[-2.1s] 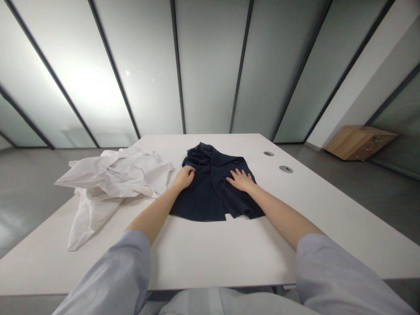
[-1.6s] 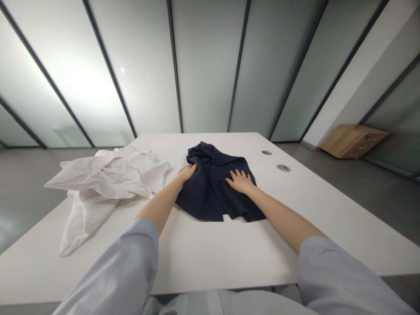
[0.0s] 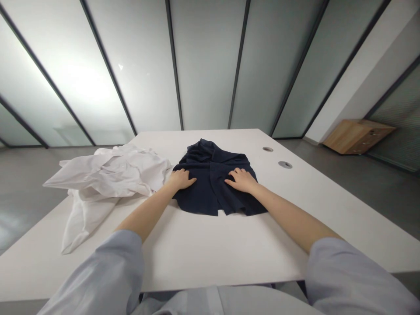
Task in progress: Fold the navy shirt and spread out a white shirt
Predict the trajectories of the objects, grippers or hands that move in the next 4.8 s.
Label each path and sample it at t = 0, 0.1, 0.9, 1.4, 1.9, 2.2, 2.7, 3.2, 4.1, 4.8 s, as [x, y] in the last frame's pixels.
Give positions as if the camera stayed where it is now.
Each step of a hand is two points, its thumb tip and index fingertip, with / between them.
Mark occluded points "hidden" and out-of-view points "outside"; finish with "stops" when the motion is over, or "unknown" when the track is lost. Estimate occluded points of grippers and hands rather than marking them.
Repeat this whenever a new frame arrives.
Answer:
navy shirt: [213, 178] [213, 176] [214, 170] [215, 177] [215, 180] [215, 184] [217, 209] [215, 205] [218, 201] [218, 200]
left hand: [196, 179]/[189, 175] [197, 178]/[191, 173] [185, 170]/[183, 168] [176, 181]/[175, 176] [197, 177]/[196, 170] [196, 180]/[194, 173] [201, 175]/[199, 167] unknown
right hand: [226, 180]/[229, 175] [224, 179]/[227, 173] [248, 170]/[253, 168] [257, 178]/[249, 172] [234, 171]/[235, 165] [233, 177]/[236, 171] [218, 173]/[220, 165] [238, 141]/[239, 138] [231, 170]/[234, 164] [228, 172]/[228, 167]

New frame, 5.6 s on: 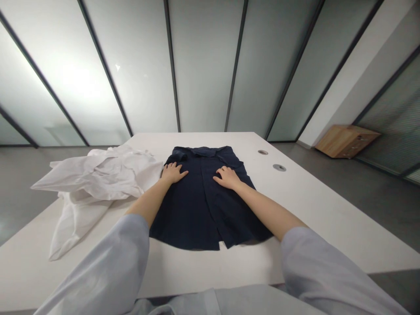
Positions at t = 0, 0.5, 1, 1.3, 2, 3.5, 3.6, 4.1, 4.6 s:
navy shirt: [207, 195] [208, 187] [206, 181] [204, 179] [207, 184] [212, 214] [211, 214] [208, 210] [212, 212]
left hand: [188, 172]/[183, 167] [204, 179]/[196, 173] [201, 174]/[198, 172] [211, 185]/[207, 184] [197, 180]/[192, 172] [199, 173]/[196, 163] [198, 170]/[196, 159] [196, 156]/[193, 144] [202, 176]/[199, 169]

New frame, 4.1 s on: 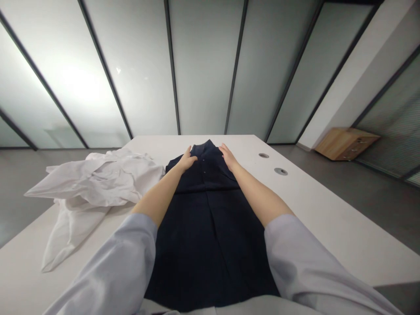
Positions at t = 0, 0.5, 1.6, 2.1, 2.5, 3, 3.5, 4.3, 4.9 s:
left hand: [197, 159]/[193, 148] [203, 180]/[199, 173] [178, 170]/[166, 162] [199, 178]/[195, 171] unknown
right hand: [219, 149]/[220, 144] [229, 174]/[232, 169] [226, 175]/[227, 170] [228, 176]/[227, 171] [240, 168]/[243, 167] [249, 169]/[255, 170] [257, 162]/[258, 160] [222, 175]/[225, 169] [224, 174]/[226, 170]

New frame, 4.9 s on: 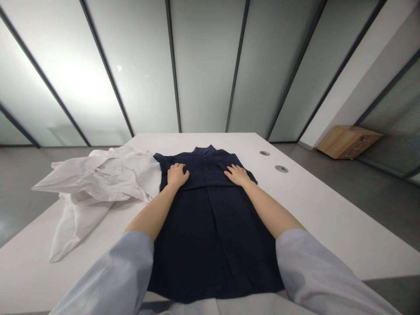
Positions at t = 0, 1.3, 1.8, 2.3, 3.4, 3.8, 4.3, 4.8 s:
navy shirt: [212, 214] [212, 213] [211, 213] [211, 214] [212, 223] stops
left hand: [187, 171]/[185, 166] [162, 160]/[161, 157] [192, 172]/[189, 168] [195, 178]/[190, 170] [192, 177]/[191, 172] [190, 170]/[188, 166] [187, 165]/[189, 162] [197, 173]/[193, 167]
right hand: [224, 172]/[227, 167] [224, 172]/[227, 167] [225, 170]/[227, 167] [222, 174]/[226, 168] [221, 177]/[221, 171] [220, 167]/[218, 166] [227, 161]/[223, 160] [215, 171]/[219, 166]

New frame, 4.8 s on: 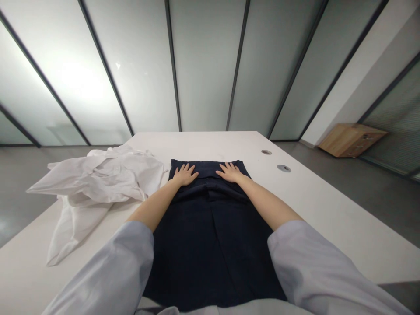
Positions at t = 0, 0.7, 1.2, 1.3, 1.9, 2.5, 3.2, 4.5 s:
navy shirt: [213, 225] [211, 221] [212, 214] [212, 212] [211, 200] [209, 191] [208, 186] [207, 179]
right hand: [215, 171]/[220, 165] [211, 172]/[218, 166] [213, 166]/[217, 159] [213, 167]/[217, 160] [210, 169]/[216, 162] [210, 173]/[217, 166] [213, 175]/[218, 168] [216, 185]/[217, 180]

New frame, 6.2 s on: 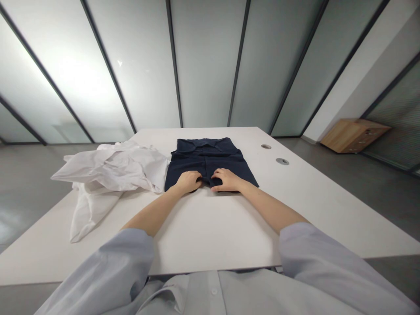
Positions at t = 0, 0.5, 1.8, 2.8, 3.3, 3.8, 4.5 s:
navy shirt: [207, 165] [207, 162] [212, 173] [211, 182] [211, 175] stops
left hand: [200, 181]/[201, 180] [191, 180]/[197, 174] [187, 168]/[192, 171] [181, 170]/[182, 171] [176, 153]/[175, 152] [175, 161]/[167, 155] [171, 159]/[168, 151]
right hand: [211, 190]/[210, 179] [227, 175]/[220, 172] [244, 171]/[239, 175] [246, 166]/[243, 168] [241, 153]/[241, 153] [241, 157]/[242, 155] [245, 157]/[245, 160]

